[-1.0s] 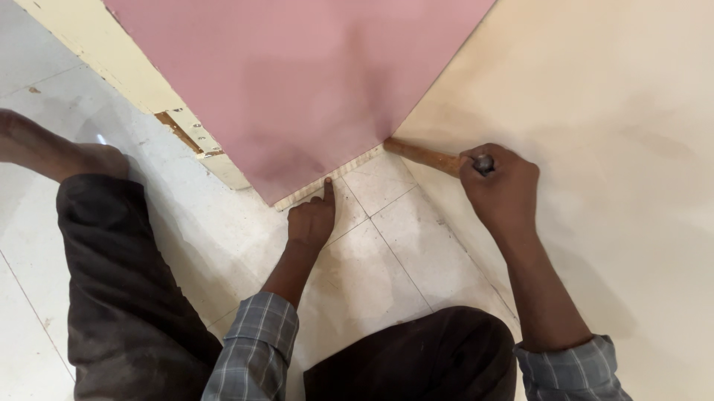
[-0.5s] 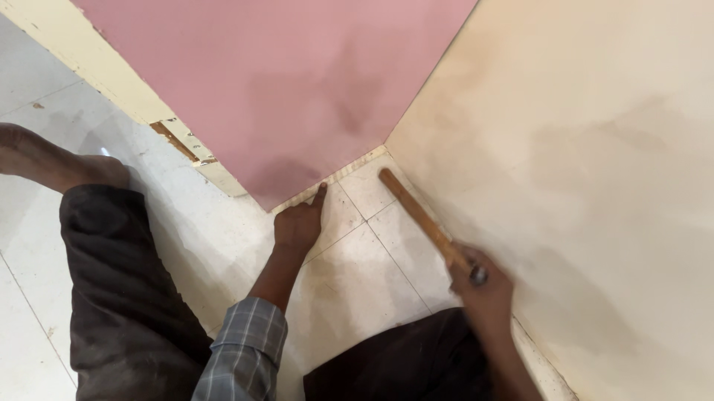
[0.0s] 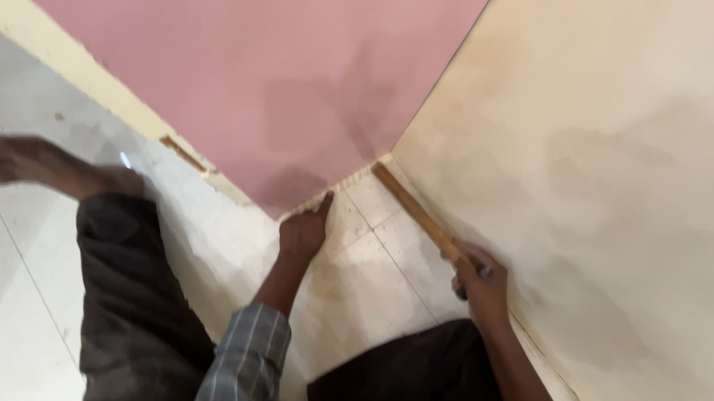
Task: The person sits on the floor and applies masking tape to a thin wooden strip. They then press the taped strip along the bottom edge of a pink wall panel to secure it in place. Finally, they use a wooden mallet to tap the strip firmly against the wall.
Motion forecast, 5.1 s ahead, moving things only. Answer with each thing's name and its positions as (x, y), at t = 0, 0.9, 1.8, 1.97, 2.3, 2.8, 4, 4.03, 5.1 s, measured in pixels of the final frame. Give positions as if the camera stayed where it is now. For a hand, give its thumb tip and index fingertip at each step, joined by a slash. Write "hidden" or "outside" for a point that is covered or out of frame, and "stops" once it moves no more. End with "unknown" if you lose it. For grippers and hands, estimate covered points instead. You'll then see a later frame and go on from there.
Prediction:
wooden-handled hammer: (430, 226) (404, 242) (364, 268) (364, 271) (342, 280) (342, 280) (407, 260) (407, 250) (429, 228)
left hand: (313, 218)/(328, 193) (310, 221)/(303, 200) (289, 222)/(272, 222) (271, 220)/(265, 219) (273, 218)/(269, 208) (271, 211)/(268, 199) (313, 227)/(314, 205) (312, 227)/(314, 204) (343, 215)/(341, 189)
right hand: (458, 258)/(458, 244) (427, 274)/(428, 262) (384, 302)/(386, 287) (389, 317)/(390, 301) (364, 319)/(365, 305) (366, 322)/(367, 307) (426, 290)/(426, 278) (430, 286)/(430, 275) (447, 254)/(446, 245)

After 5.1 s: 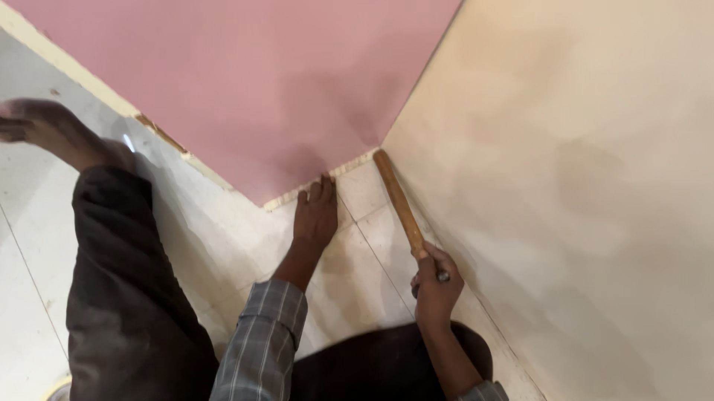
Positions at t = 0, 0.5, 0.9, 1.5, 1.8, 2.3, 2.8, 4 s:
wooden-handled hammer: (409, 223) (407, 229) (404, 233) (364, 247) (360, 252) (337, 265) (382, 261) (407, 141)
left hand: (330, 205)/(330, 180) (336, 204)/(331, 177) (329, 208)/(330, 180) (286, 233)/(287, 208) (281, 234)/(282, 210) (268, 235)/(259, 208) (300, 229)/(293, 201) (303, 229)/(294, 199)
right hand: (424, 249)/(425, 240) (426, 262)/(426, 256) (420, 264)/(421, 256) (387, 280)/(387, 275) (381, 284)/(383, 274) (362, 303)/(364, 292) (403, 291)/(405, 280) (427, 106)/(428, 107)

